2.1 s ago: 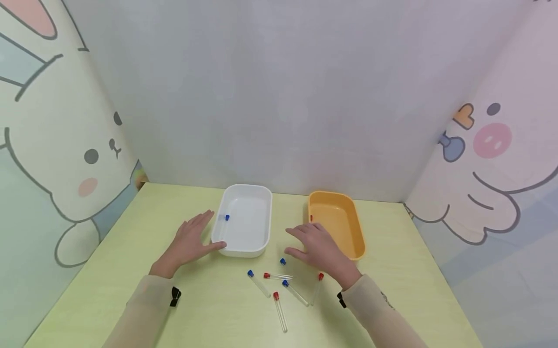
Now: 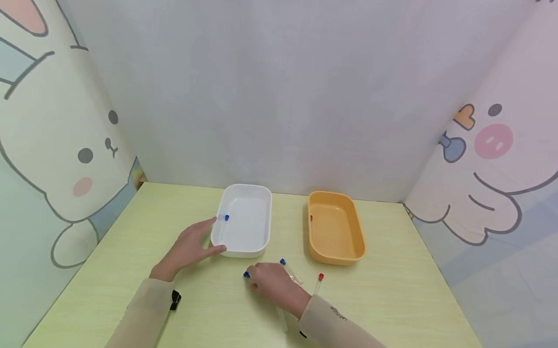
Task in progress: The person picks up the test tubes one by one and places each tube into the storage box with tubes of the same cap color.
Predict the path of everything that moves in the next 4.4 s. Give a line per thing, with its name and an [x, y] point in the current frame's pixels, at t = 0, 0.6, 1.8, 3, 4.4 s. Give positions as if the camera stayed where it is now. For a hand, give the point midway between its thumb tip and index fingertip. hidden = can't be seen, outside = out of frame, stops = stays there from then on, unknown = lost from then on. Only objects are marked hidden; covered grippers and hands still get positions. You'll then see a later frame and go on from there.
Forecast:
blue-capped test tube: [255, 284] [253, 275] [252, 244] [241, 222] [236, 227]
right hand: [253, 286] [244, 276] [247, 243] [237, 216] [235, 221]

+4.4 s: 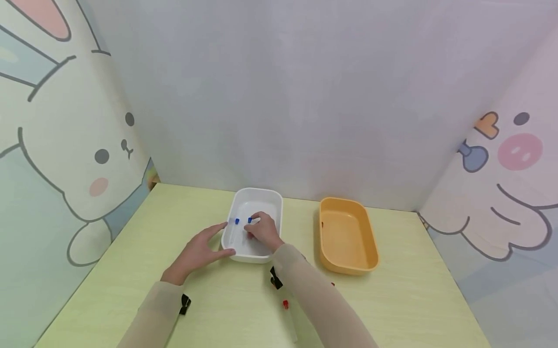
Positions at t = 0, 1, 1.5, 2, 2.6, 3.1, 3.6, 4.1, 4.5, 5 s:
right hand: [246, 225] [244, 224] [248, 218] [264, 216] [286, 231] [291, 242] [293, 255] [292, 264] [295, 267] [296, 275]

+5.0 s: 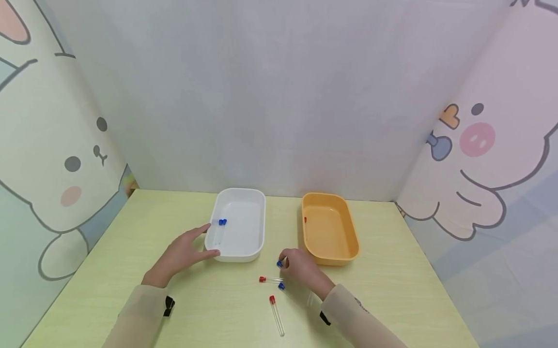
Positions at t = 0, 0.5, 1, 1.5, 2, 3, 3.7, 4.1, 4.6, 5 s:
blue-capped test tube: [288, 272] [286, 265] [283, 256] [276, 244] [265, 234] [237, 221] [232, 224] [233, 228] [232, 230] [226, 232]
right hand: [280, 271] [279, 264] [275, 255] [269, 241] [259, 231] [232, 215] [229, 217] [232, 223] stops

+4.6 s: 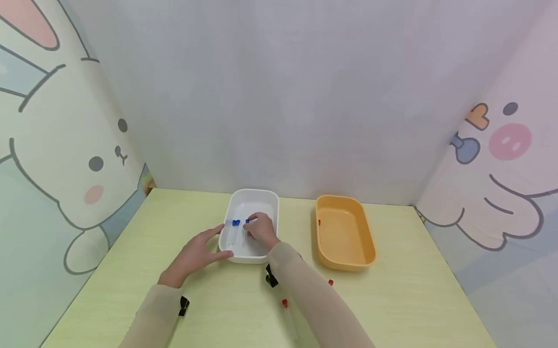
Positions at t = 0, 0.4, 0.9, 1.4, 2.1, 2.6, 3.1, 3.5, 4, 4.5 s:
right hand: [245, 227] [242, 225] [246, 218] [252, 213] [264, 219] [280, 228] [291, 245] [297, 262] [297, 281] [299, 291]

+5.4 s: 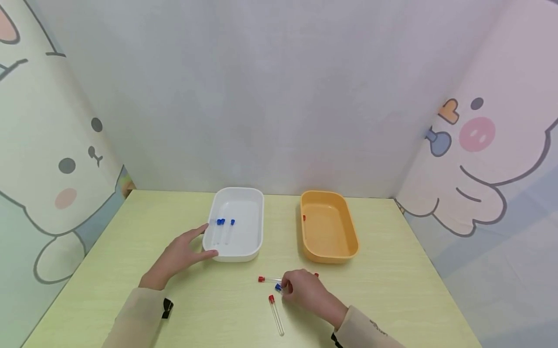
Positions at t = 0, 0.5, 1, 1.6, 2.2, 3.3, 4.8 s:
blue-capped test tube: [289, 296] [286, 280] [284, 261] [272, 241] [254, 225] [235, 228] [233, 233]
right hand: [283, 297] [280, 285] [278, 265] [265, 243] [247, 224] [231, 227] [232, 231]

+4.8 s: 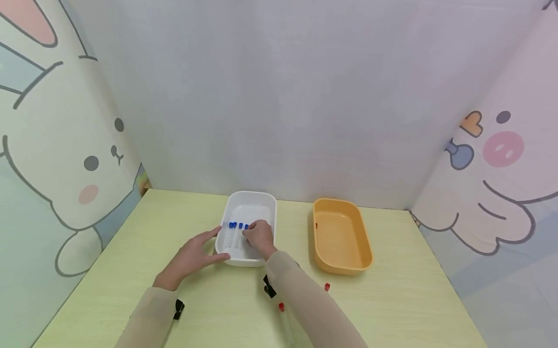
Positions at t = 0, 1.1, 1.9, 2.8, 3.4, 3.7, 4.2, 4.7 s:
left hand: [222, 244] [222, 244] [222, 244] [223, 242] [232, 237] [241, 237] [256, 240] [265, 246]
right hand: [244, 235] [238, 234] [240, 235] [245, 229] [262, 218] [278, 215] [306, 215] [329, 219]

